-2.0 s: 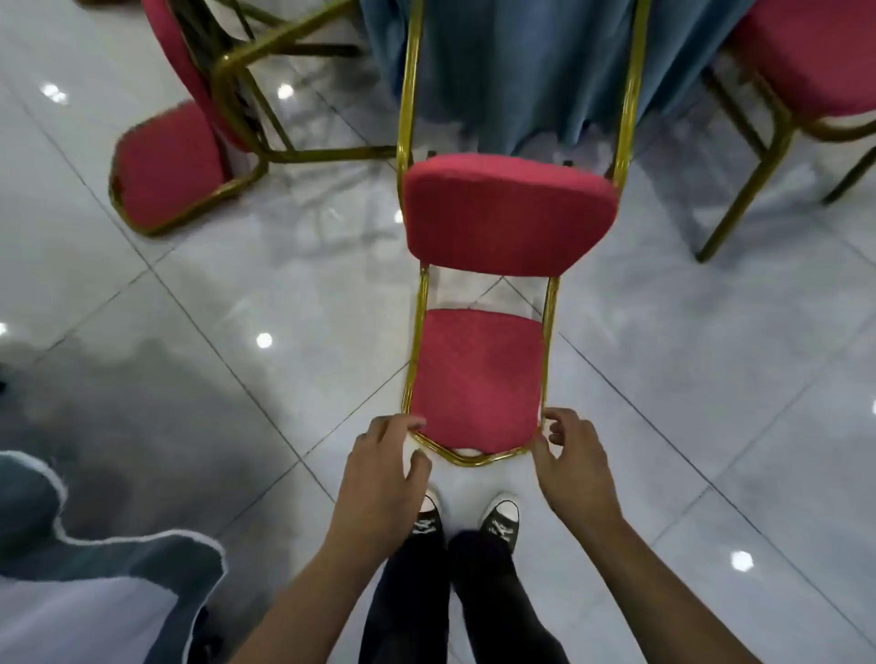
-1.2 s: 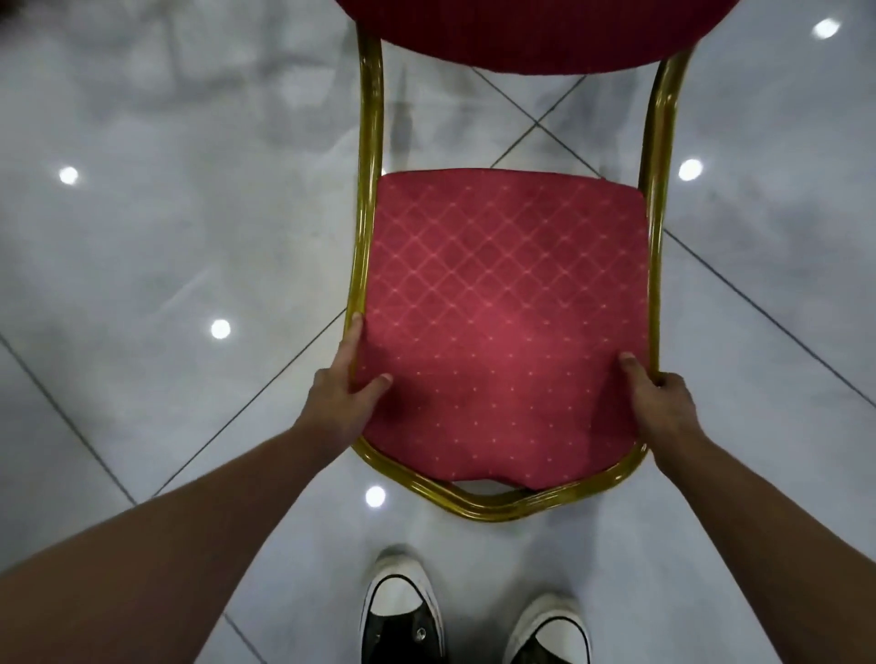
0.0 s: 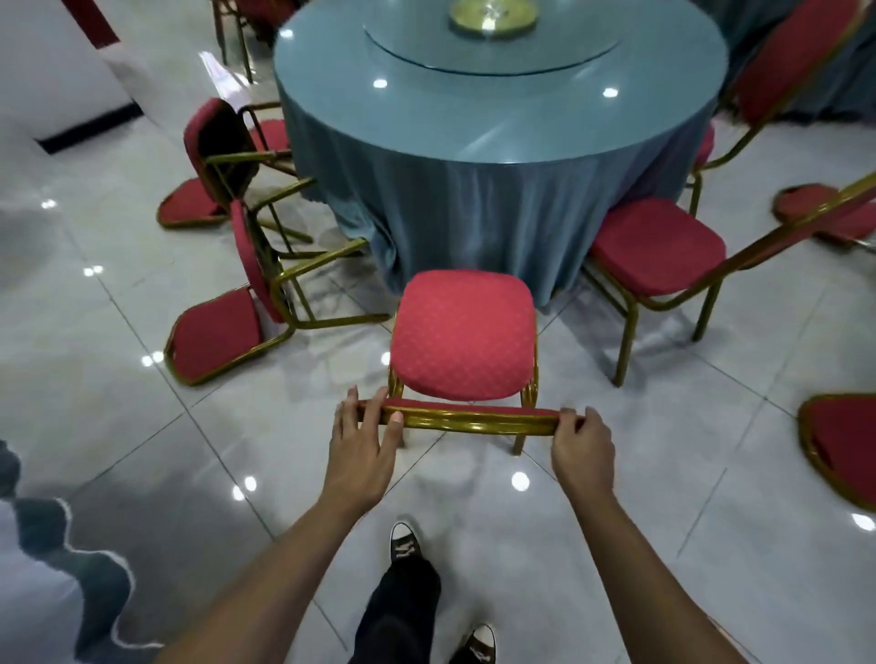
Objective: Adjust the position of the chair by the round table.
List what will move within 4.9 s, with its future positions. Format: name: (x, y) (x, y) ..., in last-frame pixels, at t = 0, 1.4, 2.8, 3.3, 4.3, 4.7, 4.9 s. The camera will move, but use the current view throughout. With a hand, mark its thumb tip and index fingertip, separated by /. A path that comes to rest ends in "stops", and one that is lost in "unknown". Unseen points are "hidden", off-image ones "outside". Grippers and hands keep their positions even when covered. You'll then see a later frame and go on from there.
red padded chair with gold frame: (463, 370) (458, 321) stops
red padded chair with gold frame: (257, 301) (257, 301) (257, 301) (257, 301) (257, 301) (276, 326) (270, 327)
left hand: (396, 413)/(389, 388) (338, 250)/(347, 249) outside (13, 110)/(30, 114) (178, 297)/(191, 290) (195, 311)/(203, 306) (181, 307)/(188, 302)
right hand: (570, 406)/(569, 423) (408, 232)/(409, 219) (42, 158)/(48, 155) (87, 129)/(97, 127) (192, 347)/(202, 354) (212, 364)/(216, 381) (197, 364)/(198, 378)

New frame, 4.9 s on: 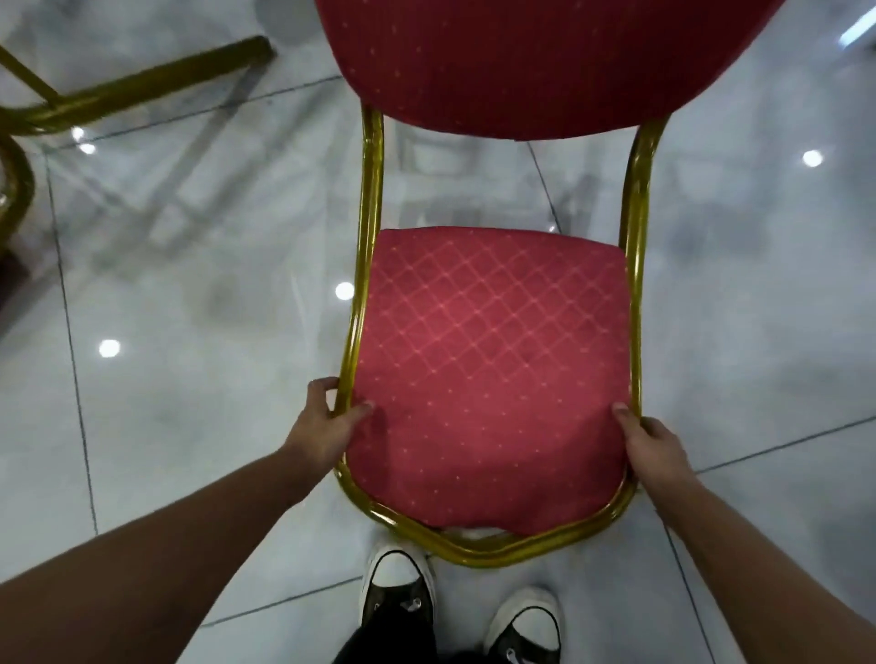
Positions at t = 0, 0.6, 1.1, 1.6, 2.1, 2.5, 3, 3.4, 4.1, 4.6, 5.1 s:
red padded chair with gold frame: (509, 226) hidden hidden hidden outside outside stops

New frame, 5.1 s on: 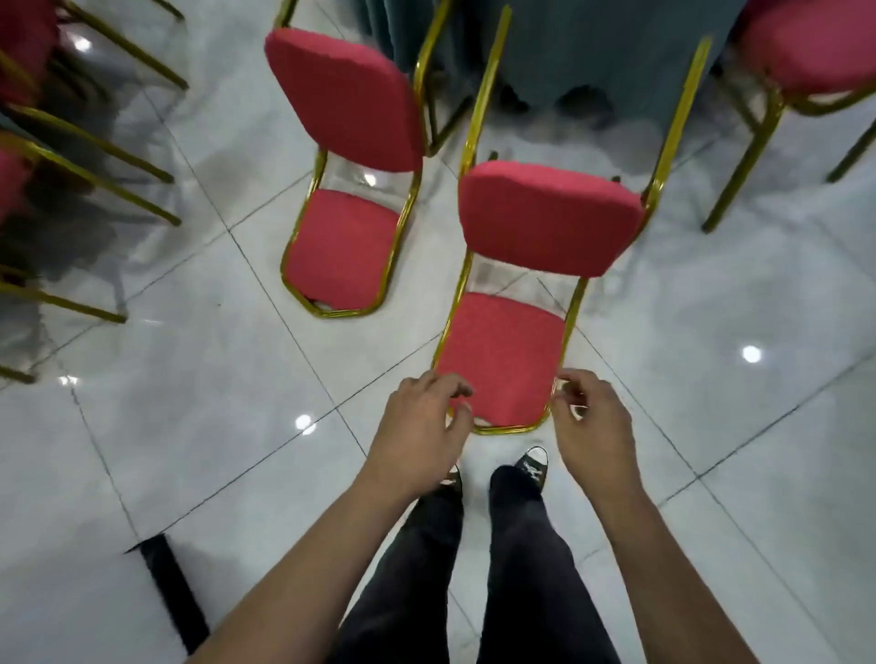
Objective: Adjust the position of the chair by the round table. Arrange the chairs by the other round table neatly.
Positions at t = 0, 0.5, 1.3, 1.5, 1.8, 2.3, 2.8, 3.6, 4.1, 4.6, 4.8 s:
red padded chair with gold frame: (531, 281) (531, 281) (523, 329) (545, 306) (583, 262) (592, 141) (612, 26) (618, 130) stops
left hand: (462, 401)/(471, 390) (452, 391)/(452, 367) (440, 397)/(431, 372) (434, 383)/(430, 369) (453, 353)/(455, 341) (537, 245)/(536, 148) (577, 76)/outside outside (128, 3)/outside (104, 29)/(127, 21) (104, 59)/(127, 54)
right hand: (560, 395)/(555, 373) (525, 408)/(530, 398) (582, 416)/(576, 432) (635, 427)/(620, 440) (715, 406)/(701, 392) (728, 217)/(771, 198) (742, 44)/outside outside (283, 35)/outside (232, 41)/(245, 16) (228, 79)/(246, 61)

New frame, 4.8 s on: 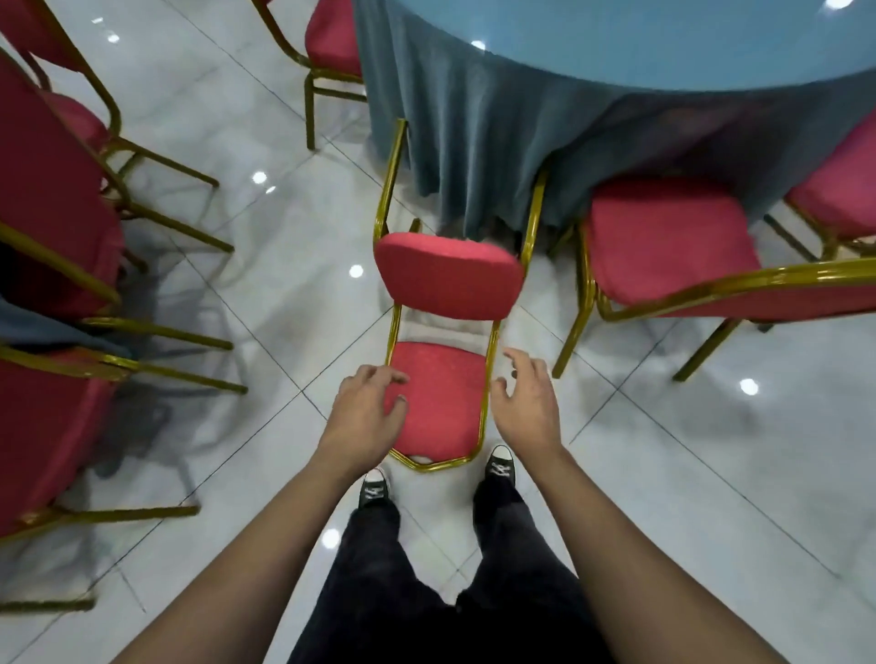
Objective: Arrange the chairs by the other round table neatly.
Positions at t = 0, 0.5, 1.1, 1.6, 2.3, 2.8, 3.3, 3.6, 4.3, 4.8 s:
red padded chair with gold frame: (445, 329) (445, 329) (446, 362) (426, 346) (411, 298) (406, 257) (420, 212) (434, 183) (449, 133) (442, 132)
left hand: (399, 395)/(407, 378) (369, 414)/(376, 398) (388, 418)/(387, 392) (341, 425)/(332, 401) (271, 319)/(301, 311) (301, 251)/(316, 217) (315, 166)/(325, 132) (338, 106)/(340, 86) outside outside
right hand: (499, 379)/(503, 353) (458, 425)/(467, 411) (459, 424)/(484, 418) (460, 449)/(471, 442) (481, 345)/(481, 351) (430, 278)/(473, 254) (422, 191)/(465, 190) (424, 141)/(470, 152) (423, 37)/(466, 67) (402, 19)/(444, 51)

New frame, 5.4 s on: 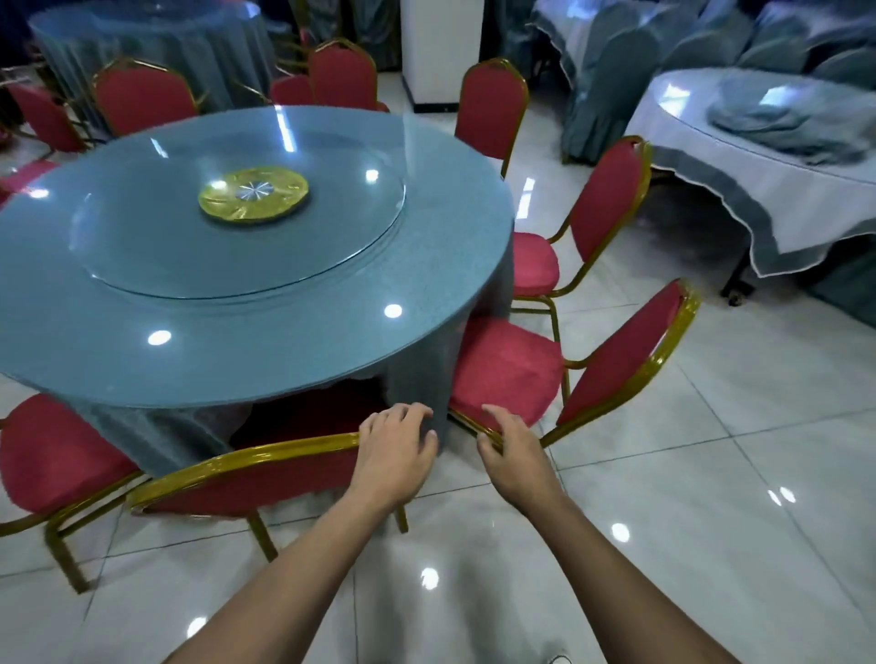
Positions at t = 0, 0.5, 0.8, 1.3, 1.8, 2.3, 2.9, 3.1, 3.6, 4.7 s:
red padded chair with gold frame: (547, 376) (547, 376) (547, 376) (547, 376) (546, 377) (513, 358) (507, 360) (505, 357) (514, 365) (514, 365)
left hand: (434, 424)/(433, 407) (668, 405)/(664, 388) (714, 365)/(706, 348) (699, 318)/(677, 307) (685, 308)/(648, 316) (624, 284)/(590, 291) (612, 296)/(580, 303) (618, 294)/(596, 306) (657, 230)/(642, 232) (670, 156)/(656, 154)
right hand: (479, 431)/(483, 403) (700, 396)/(691, 374) (747, 360)/(738, 339) (718, 294)/(710, 278) (688, 273)/(668, 270) (638, 258)/(619, 257) (636, 265)/(615, 268) (637, 270)/(618, 276) (661, 230)/(646, 224) (681, 145)/(670, 137)

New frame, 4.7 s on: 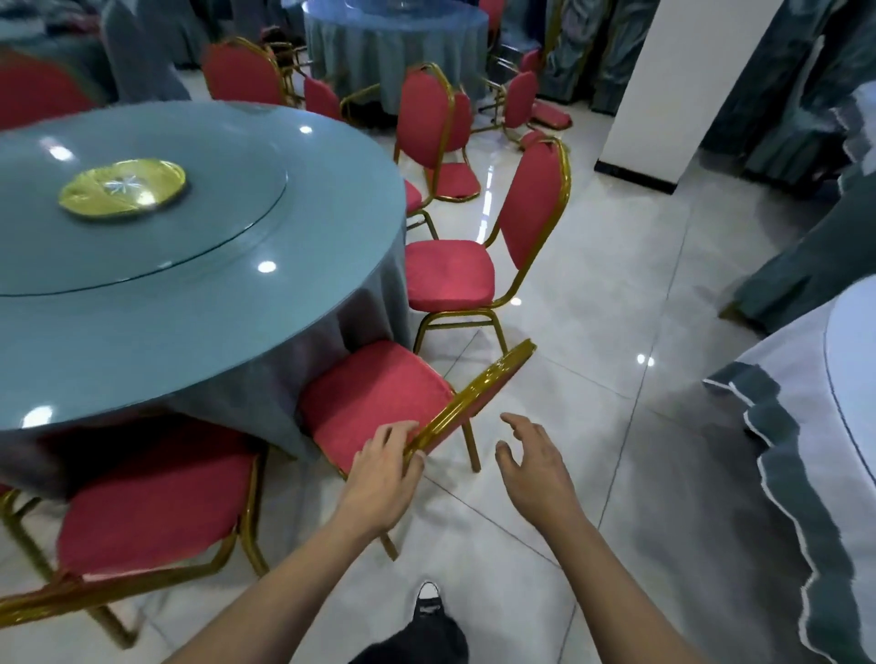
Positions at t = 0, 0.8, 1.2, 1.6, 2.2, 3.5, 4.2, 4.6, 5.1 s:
red padded chair with gold frame: (486, 257) (486, 257) (486, 257) (486, 257) (486, 257) (486, 257) (486, 257) (488, 244) (465, 242)
red padded chair with gold frame: (408, 411) (410, 415) (406, 392) (389, 372) (374, 360) (408, 327) stops
left hand: (422, 446)/(421, 421) (455, 397)/(438, 404) (459, 353)/(420, 362) (431, 322)/(396, 332) (395, 312)/(378, 327) (597, 143)/(590, 141) (563, 135)/(554, 135) (568, 131)/(546, 148) (540, 132)/(520, 143)
right hand: (502, 437)/(503, 407) (521, 353)/(518, 331) (507, 313)/(497, 303) (474, 285)/(465, 282) (447, 273)/(440, 272) (603, 150)/(598, 140) (563, 126)/(554, 120) (550, 133)/(533, 136) (529, 127)/(509, 138)

